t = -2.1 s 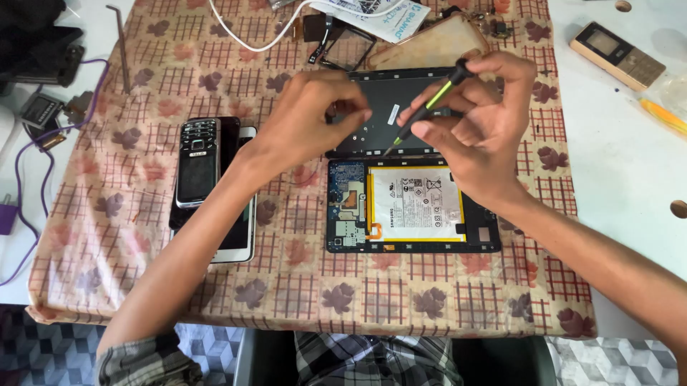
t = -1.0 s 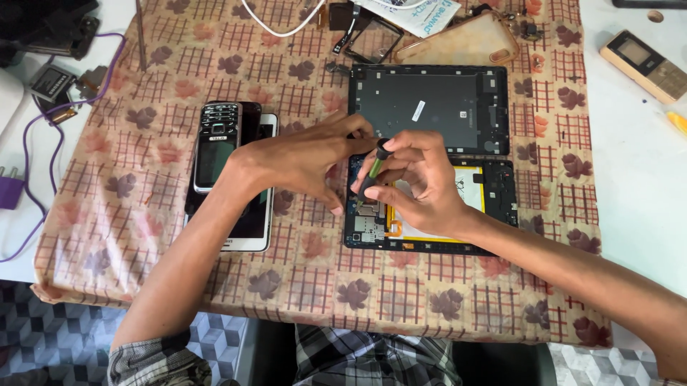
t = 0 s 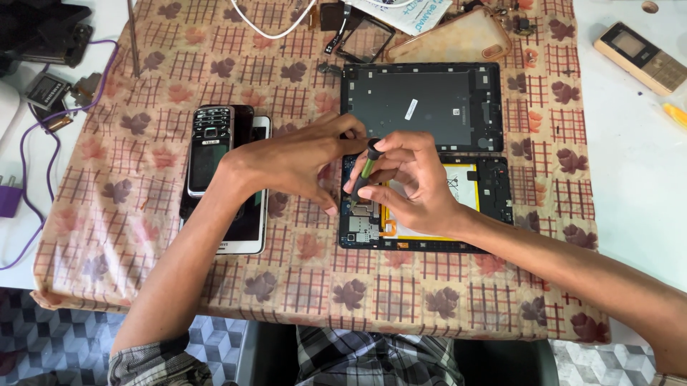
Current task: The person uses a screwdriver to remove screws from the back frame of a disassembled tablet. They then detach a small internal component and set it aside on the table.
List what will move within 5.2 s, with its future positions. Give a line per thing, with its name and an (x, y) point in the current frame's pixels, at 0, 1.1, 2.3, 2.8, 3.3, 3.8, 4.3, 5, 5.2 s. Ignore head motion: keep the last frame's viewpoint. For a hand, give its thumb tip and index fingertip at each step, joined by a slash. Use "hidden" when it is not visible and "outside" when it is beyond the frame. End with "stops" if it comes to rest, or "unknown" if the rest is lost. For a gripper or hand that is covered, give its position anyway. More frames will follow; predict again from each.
black and green screwdriver: (366, 169) (364, 181) (359, 189) (349, 186) (352, 190) (352, 187) (353, 182) (346, 187) (350, 179)
left hand: (323, 219)/(368, 144) (323, 218)/(373, 143) (325, 220)/(376, 146) (322, 216)/(366, 163) (326, 221)/(372, 149) (325, 223)/(376, 150) (322, 220)/(381, 138) (329, 224)/(352, 179) (324, 221)/(365, 162)
right hand: (362, 191)/(380, 149) (362, 198)/(379, 165) (355, 211)/(367, 172) (348, 207)/(346, 168) (347, 220)/(354, 175) (347, 215)/(353, 172) (345, 218)/(355, 164) (345, 225)/(354, 174) (346, 204)/(347, 156)

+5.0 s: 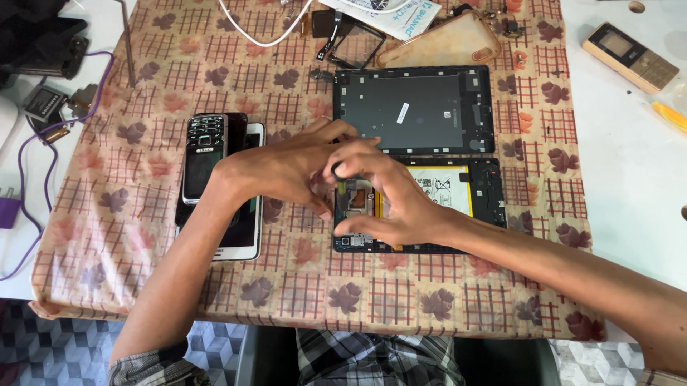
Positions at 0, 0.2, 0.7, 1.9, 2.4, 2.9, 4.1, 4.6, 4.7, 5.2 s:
black and green screwdriver: (341, 189) (345, 181) (344, 179) (349, 176) (381, 141) (388, 139) (369, 164) (371, 166) (370, 166) (387, 153)
left hand: (326, 227)/(348, 181) (321, 224)/(361, 164) (326, 223)/(331, 185) (327, 221)/(354, 160) (325, 195)/(362, 152) (319, 197)/(353, 166) (308, 212)/(305, 197) (307, 208)/(307, 196) (307, 207)/(307, 195) (327, 227)/(329, 212)
right hand: (342, 227)/(348, 176) (342, 206)/(341, 158) (347, 214)/(351, 164) (342, 204)/(350, 151) (367, 169)/(401, 110) (376, 167)/(405, 109) (362, 189)/(382, 143) (362, 191)/(383, 145) (362, 192)/(382, 148) (374, 179)/(407, 130)

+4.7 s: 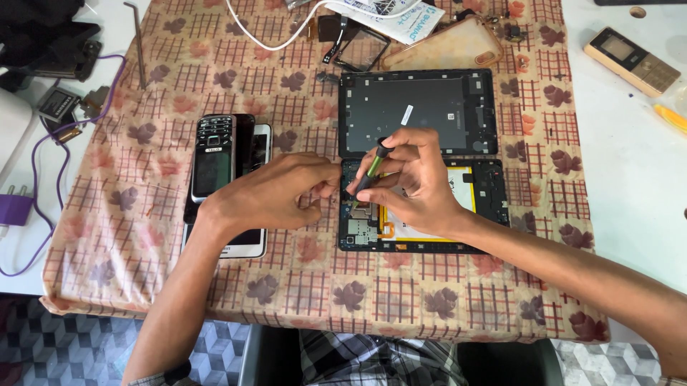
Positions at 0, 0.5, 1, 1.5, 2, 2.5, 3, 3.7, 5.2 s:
black and green screwdriver: (374, 166) (390, 153) (411, 161) (411, 162) (409, 164) (410, 164) (371, 167) (368, 171) (403, 135)
left hand: (310, 208)/(310, 195) (330, 227)/(332, 212) (336, 237)/(335, 216) (340, 251)/(346, 212) (342, 247)/(352, 211) (342, 251)/(347, 212) (333, 253)/(346, 169) (333, 263)/(354, 156) (374, 200)/(368, 182)
right hand: (365, 192)/(385, 148) (377, 180)/(410, 130) (398, 184)/(430, 135) (400, 188)/(432, 139) (400, 189)/(428, 143) (399, 190)/(428, 144) (365, 193)/(384, 146) (361, 195)/(379, 152) (383, 161)/(427, 111)

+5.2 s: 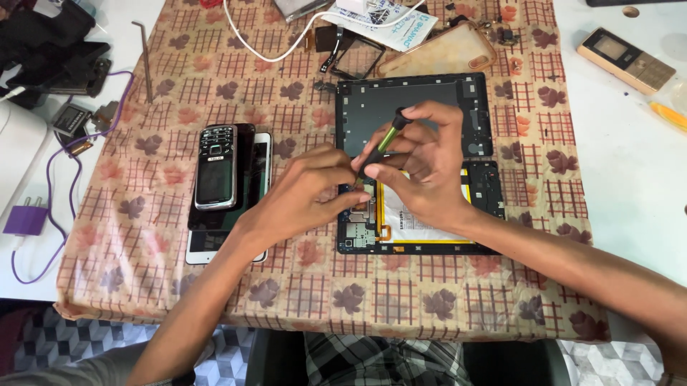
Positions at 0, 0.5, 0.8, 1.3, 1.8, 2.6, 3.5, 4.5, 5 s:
black and green screwdriver: (385, 140) (426, 113) (460, 128) (469, 134) (469, 135) (465, 137) (464, 138) (461, 141) (472, 133)
small metal shield component: (357, 231) (357, 231) (357, 231) (357, 231) (357, 231) (360, 236) (302, 193) (299, 182) (299, 182)
left hand: (363, 204)/(357, 187) (354, 178)/(355, 170) (359, 143)/(371, 138) (361, 137)/(381, 132) (357, 241)/(363, 211) (357, 246)/(356, 222) (296, 199)/(314, 192) (291, 191)/(318, 177) (319, 195)/(338, 164)
right hand: (369, 166)/(406, 116) (405, 138)/(454, 93) (440, 148)/(489, 106) (448, 153)/(497, 112) (449, 157)/(497, 110) (447, 160)/(492, 113) (447, 162)/(489, 114) (443, 166)/(484, 118) (454, 156)/(498, 99)

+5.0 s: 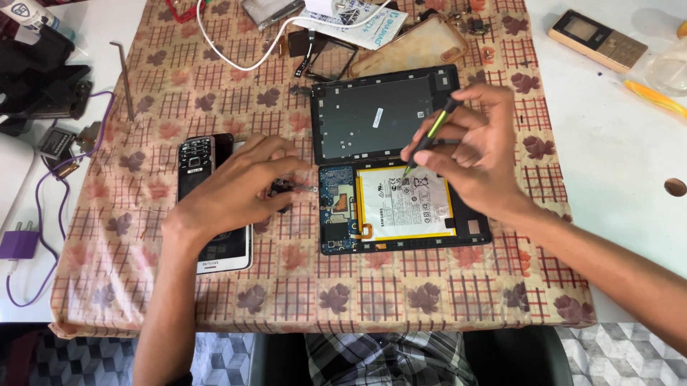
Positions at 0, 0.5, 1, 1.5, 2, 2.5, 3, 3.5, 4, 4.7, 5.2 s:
black and green screwdriver: (435, 127) (508, 116) (520, 112) (524, 111) (501, 106) (493, 110) (488, 106) (483, 109) (474, 110) stops
left hand: (293, 201)/(309, 168) (340, 266)/(364, 163) (339, 263)/(363, 163) (340, 261)/(365, 164) (342, 263)/(365, 168) stops
right hand: (420, 151)/(456, 91) (490, 132)/(539, 90) (503, 132)/(554, 97) (505, 131)/(558, 93) (484, 127)/(531, 88) (477, 128)/(522, 88) (472, 127)/(515, 85) (469, 129)/(508, 87) (460, 131)/(492, 90) (459, 138)/(478, 95) (460, 141)/(486, 99)

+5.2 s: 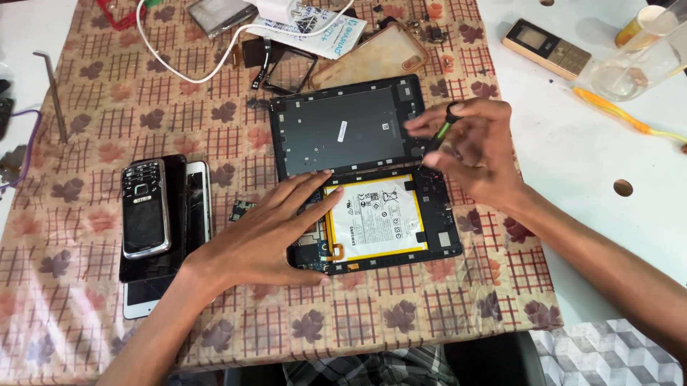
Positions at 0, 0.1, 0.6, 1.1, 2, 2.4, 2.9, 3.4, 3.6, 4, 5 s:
right hand: (432, 158)/(456, 120) (421, 152)/(455, 107) (430, 151)/(456, 110) (426, 156)/(452, 117) (427, 146)/(458, 98) (428, 145)/(454, 91) (435, 154)/(451, 98) (422, 152)/(452, 93) (433, 158)/(454, 114) (431, 167)/(463, 114) (441, 146)/(471, 110)

